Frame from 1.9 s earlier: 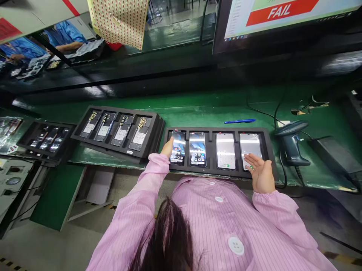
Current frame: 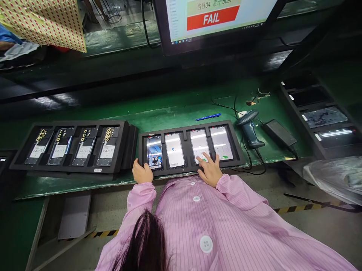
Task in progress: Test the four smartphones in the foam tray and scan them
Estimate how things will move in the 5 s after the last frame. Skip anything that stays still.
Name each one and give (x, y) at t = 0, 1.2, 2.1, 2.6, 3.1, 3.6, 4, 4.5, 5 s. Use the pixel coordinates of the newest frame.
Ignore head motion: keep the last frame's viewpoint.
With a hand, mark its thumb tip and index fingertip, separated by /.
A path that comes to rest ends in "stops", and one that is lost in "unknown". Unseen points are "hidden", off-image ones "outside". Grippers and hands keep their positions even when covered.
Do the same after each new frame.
right hand: (201, 169)/(199, 168) (207, 167)/(202, 164) (222, 163)/(222, 161) (222, 161)/(220, 157) (224, 164)/(223, 162) (222, 166)/(220, 165) (191, 170)/(188, 170) (171, 178)/(169, 178) (186, 174)/(186, 174)

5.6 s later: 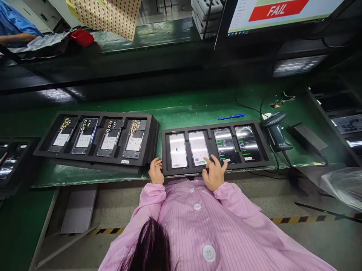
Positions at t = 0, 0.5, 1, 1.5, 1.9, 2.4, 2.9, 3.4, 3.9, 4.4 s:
left hand: (157, 164)/(158, 158) (158, 165)/(158, 159) (158, 165)/(158, 159) (158, 165)/(158, 159) (159, 166)/(159, 160) (162, 165)/(165, 166) stops
right hand: (204, 169)/(203, 169) (201, 168)/(199, 166) (204, 169)/(204, 170) (200, 171)/(199, 170) (189, 174)/(188, 173) (191, 174)/(190, 175) (191, 172)/(192, 175) (202, 165)/(203, 166) (186, 173)/(185, 173) (197, 159)/(194, 158)

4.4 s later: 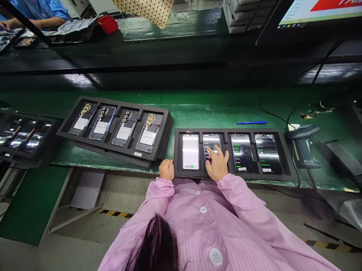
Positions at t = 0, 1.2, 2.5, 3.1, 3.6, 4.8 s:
right hand: (208, 162)/(206, 160) (194, 171)/(193, 172) (192, 172)/(191, 172) (194, 172)/(195, 174) (197, 165)/(194, 163) (196, 165)/(193, 164)

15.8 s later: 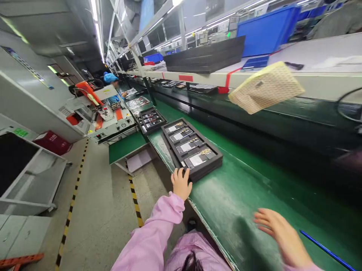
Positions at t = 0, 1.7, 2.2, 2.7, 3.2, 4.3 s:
black foam tray of white-labelled smartphones: (189, 145) (264, 255) (263, 254) (264, 251) (261, 243) (259, 244)
dark smartphone with gold lenses and white label: (200, 158) (200, 158) (200, 158) (200, 158) outside outside
dark smartphone with gold lenses and white label: (175, 127) (175, 127) (175, 127) (175, 127) (220, 196) (220, 197)
left hand: (190, 182)/(188, 169) (200, 206)/(191, 198) (206, 196)/(207, 192) (211, 189)/(213, 188) (228, 206)/(217, 188) (221, 199)/(220, 194)
right hand: (257, 202)/(250, 204) outside outside outside outside outside

